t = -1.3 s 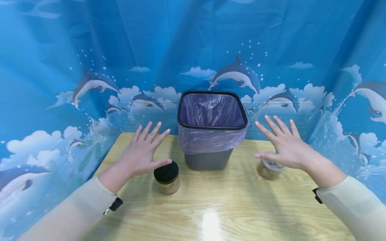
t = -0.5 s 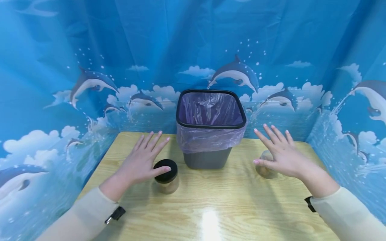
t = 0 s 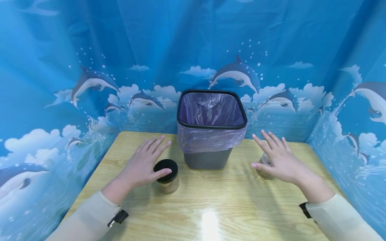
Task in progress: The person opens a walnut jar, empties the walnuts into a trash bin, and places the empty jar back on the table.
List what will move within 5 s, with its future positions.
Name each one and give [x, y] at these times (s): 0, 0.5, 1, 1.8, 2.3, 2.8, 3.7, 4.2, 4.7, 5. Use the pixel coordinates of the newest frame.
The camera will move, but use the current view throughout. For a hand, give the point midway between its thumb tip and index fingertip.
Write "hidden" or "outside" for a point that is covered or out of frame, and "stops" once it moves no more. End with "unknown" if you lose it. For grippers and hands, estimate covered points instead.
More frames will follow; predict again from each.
right hand: [253, 149] [252, 152] [247, 154] [240, 158] [233, 161] [228, 163] [219, 168] [216, 169] [214, 169] [212, 170]

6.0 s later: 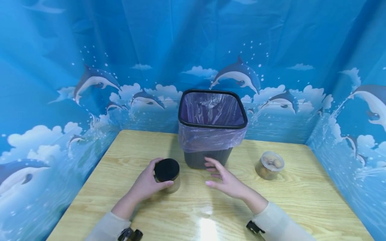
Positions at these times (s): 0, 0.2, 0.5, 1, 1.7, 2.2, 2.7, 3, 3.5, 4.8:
clear plastic jar of walnuts: [169, 181] [171, 181] [173, 180] [175, 178] [181, 176] [184, 173] [185, 172] [187, 171] [188, 172] [192, 174]
black round jar lid: [167, 169] [168, 170] [170, 169] [172, 168] [175, 167] [177, 167] [176, 166] [176, 166] [176, 167] [180, 168]
left hand: [167, 170] [169, 170] [170, 169] [171, 168] [174, 167] [176, 166] [176, 166] [176, 166] [176, 167] [179, 167]
right hand: [205, 170] [204, 170] [202, 170] [199, 170] [197, 170] [193, 171] [189, 171] [188, 171] [188, 172] [191, 174]

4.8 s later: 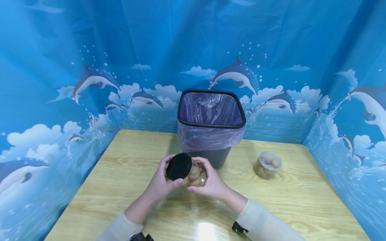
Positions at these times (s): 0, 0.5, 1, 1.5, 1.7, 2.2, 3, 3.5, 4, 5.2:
left hand: [179, 166] [178, 164] [180, 164] [184, 168] [185, 168] [185, 166] [184, 165] [186, 169] [186, 172] [185, 164]

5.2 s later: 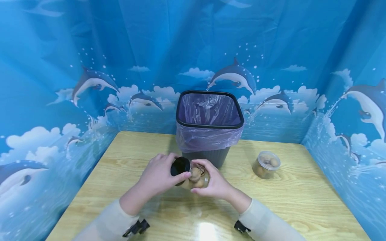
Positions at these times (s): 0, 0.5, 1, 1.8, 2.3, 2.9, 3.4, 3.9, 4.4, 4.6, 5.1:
left hand: [184, 165] [185, 167] [186, 173] [184, 167] [184, 166] [186, 172] [184, 174] [184, 171] [184, 169] [183, 168] [179, 166]

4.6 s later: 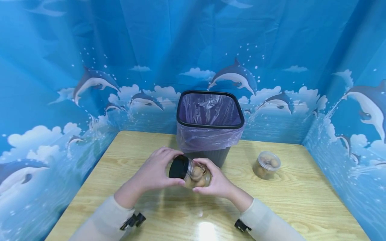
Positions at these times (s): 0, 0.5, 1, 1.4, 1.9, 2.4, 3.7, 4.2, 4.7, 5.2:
clear plastic jar of walnuts: [195, 174] [196, 173] [196, 172] [197, 171] [198, 171] [199, 170] [200, 169] stops
black round jar lid: [179, 168] [174, 167] [170, 167] [169, 170] [166, 171] [165, 173] [164, 179] [160, 179] stops
left hand: [183, 168] [179, 166] [173, 166] [172, 169] [169, 170] [166, 172] [165, 177] [161, 178] [158, 180] [157, 183]
right hand: [193, 175] [195, 174] [197, 173] [199, 173] [200, 172] [200, 172] [202, 171] stops

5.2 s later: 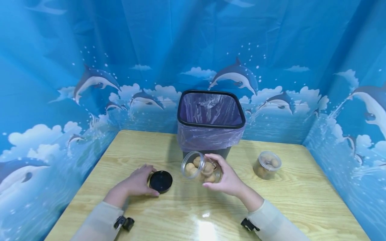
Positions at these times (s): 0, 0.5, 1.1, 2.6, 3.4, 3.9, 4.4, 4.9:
left hand: [157, 182] [156, 183] [156, 182] [167, 158] [173, 138] [178, 129] [184, 123] [187, 124]

